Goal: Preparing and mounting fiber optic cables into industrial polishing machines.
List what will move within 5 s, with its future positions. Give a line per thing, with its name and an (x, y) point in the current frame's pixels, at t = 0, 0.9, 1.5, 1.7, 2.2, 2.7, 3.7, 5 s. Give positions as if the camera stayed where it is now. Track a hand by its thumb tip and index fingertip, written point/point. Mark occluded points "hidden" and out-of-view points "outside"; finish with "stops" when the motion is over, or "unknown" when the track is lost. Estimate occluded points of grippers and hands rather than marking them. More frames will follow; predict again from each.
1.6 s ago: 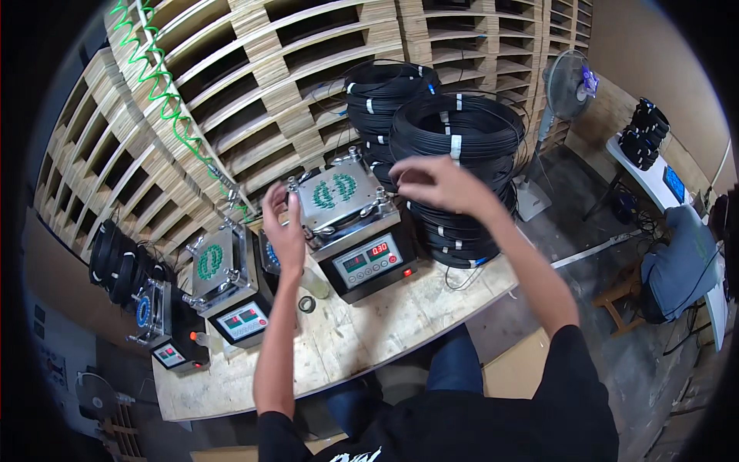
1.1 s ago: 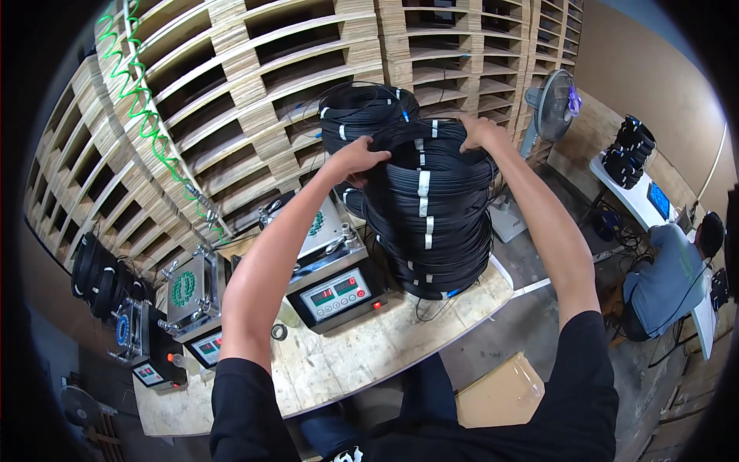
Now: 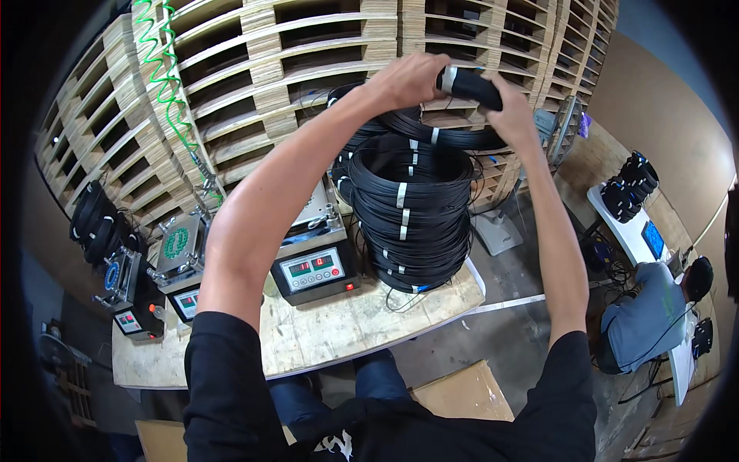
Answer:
coil of black fiber optic cable: (448, 110) (316, 170) (283, 320) (298, 295) (307, 245) stops

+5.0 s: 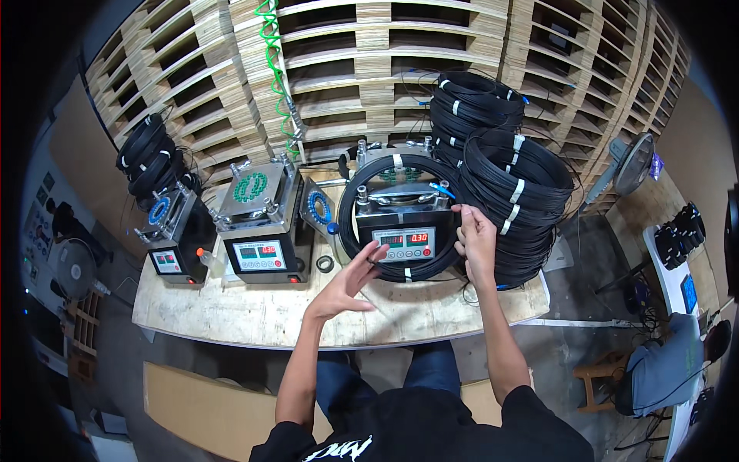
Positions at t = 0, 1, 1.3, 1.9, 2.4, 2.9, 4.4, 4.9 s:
blue fiber connector: (442, 191) (423, 189) (426, 199) (393, 236) (392, 243) (397, 261) (410, 252) (404, 250)
blue fiber connector: hidden (418, 196) (418, 206) (386, 237) (386, 239) (385, 264) (406, 256) (401, 254)
left hand: (373, 305)/(369, 236) (396, 262)/(407, 262) (402, 273)/(403, 255) (390, 243)/(384, 218) (383, 247)/(379, 230) (365, 243)/(366, 248) (226, 244)/(227, 243) (221, 262)/(216, 260)
right hand: (471, 207)/(455, 210) (429, 206)/(415, 207) (426, 218)/(413, 220) (400, 251)/(393, 251) (395, 254)/(389, 262) (392, 265)/(391, 273) (411, 257)/(401, 269) (408, 254)/(396, 261)

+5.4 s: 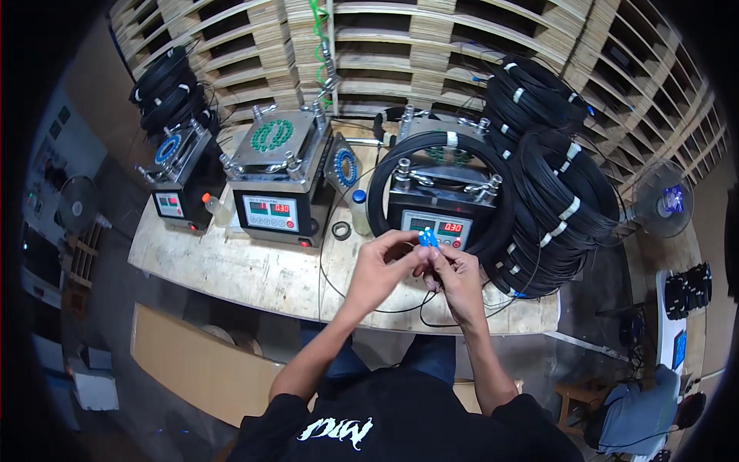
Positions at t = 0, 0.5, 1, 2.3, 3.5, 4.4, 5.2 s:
blue fiber connector: (432, 239) (514, 249) (515, 120) hidden hidden hidden (457, 130)
blue fiber connector: (424, 239) (344, 182) (403, 83) hidden hidden hidden (428, 133)
left hand: (421, 249)/(422, 240) (349, 186)/(360, 180) (405, 82)/(400, 76) (430, 126)/(432, 120) (435, 126)/(439, 125) (438, 127)/(440, 125) (438, 138)/(434, 131)
right hand: (433, 249)/(417, 254) (506, 255)/(493, 247) (512, 126)/(512, 120) (461, 131)/(456, 128) (466, 137)/(462, 131) (463, 140)/(454, 131) (455, 123)/(458, 123)

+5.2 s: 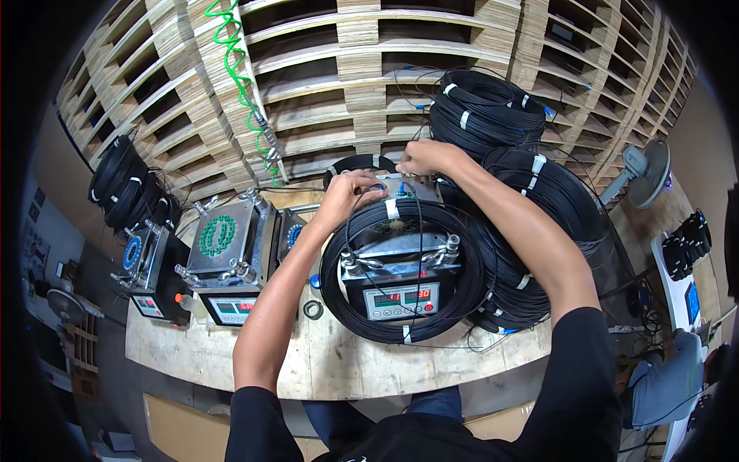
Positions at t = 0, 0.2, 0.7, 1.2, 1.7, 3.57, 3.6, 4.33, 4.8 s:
left hand: (389, 195)/(384, 187) (389, 192)/(389, 183) (392, 190)/(393, 179) (392, 192)/(393, 180) (394, 192)/(393, 179) (333, 162)/(339, 161) (336, 161)/(343, 160) (328, 269)/(334, 257) (376, 280)/(361, 266)
right hand: (406, 169)/(410, 167) (427, 158)/(433, 160) (440, 155)/(438, 159) (434, 151)/(441, 162) (437, 151)/(439, 163) (432, 157)/(432, 157) (434, 158)/(435, 158) (448, 167)/(442, 151) (465, 266)/(457, 247)

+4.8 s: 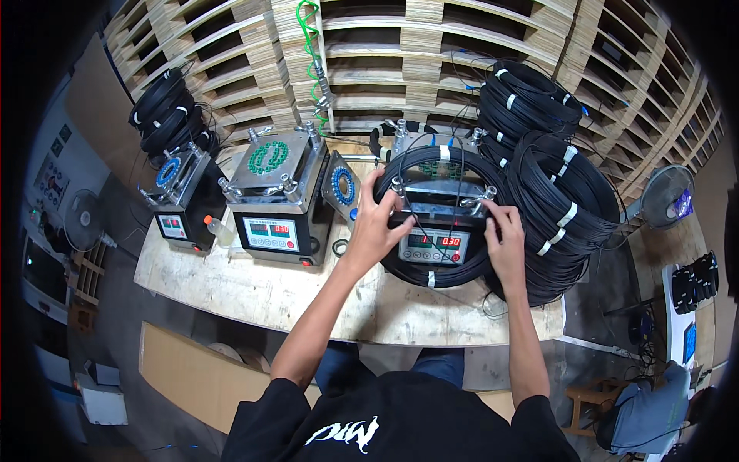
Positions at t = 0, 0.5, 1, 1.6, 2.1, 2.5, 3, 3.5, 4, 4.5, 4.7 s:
left hand: (412, 218)/(402, 201) (385, 206)/(379, 198) (385, 203)/(373, 197) (381, 205)/(373, 199) (383, 204)/(373, 201) (381, 204)/(373, 199) (380, 203)/(371, 201) (381, 201)/(371, 201) (380, 202)/(371, 201) (379, 199)/(373, 193) (381, 197)/(375, 192)
right hand: (493, 220)/(488, 201) (482, 226)/(481, 199) (481, 225)/(480, 198) (479, 226)/(479, 198) (475, 228)/(476, 199) (493, 218)/(497, 213) (504, 208)/(508, 205) (503, 211)/(508, 203) (502, 207)/(501, 213) (456, 260)/(469, 242) (451, 262)/(461, 242)

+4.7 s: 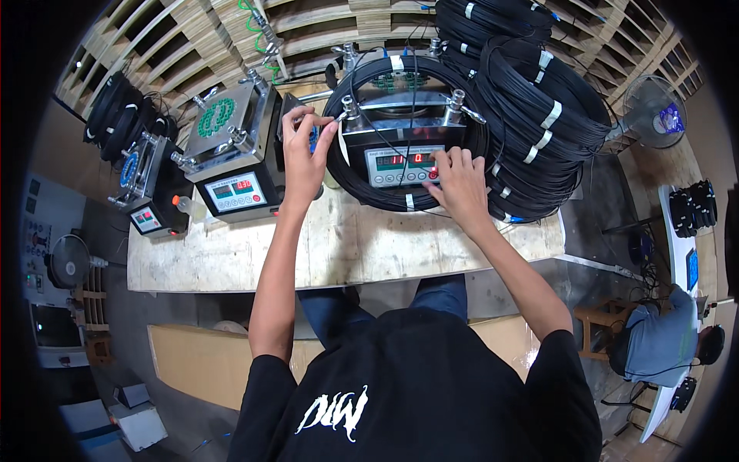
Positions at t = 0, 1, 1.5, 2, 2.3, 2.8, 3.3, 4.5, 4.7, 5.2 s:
left hand: (335, 125)/(329, 122) (332, 123)/(322, 112) (335, 129)/(321, 135) (306, 60)/(310, 68) (341, 47)/(345, 56) (337, 47)/(346, 53) (338, 48)/(344, 56) (346, 86)/(347, 78) (342, 87)/(340, 74) (334, 47)/(331, 62)
right hand: (430, 183)/(436, 159) (428, 174)/(440, 146) (475, 116)/(479, 119) (448, 30)/(443, 33) (443, 40)/(444, 50) (440, 38)/(440, 51) (436, 39)/(437, 51) (453, 66)/(449, 58) (456, 70)/(455, 63) (450, 45)/(445, 49)

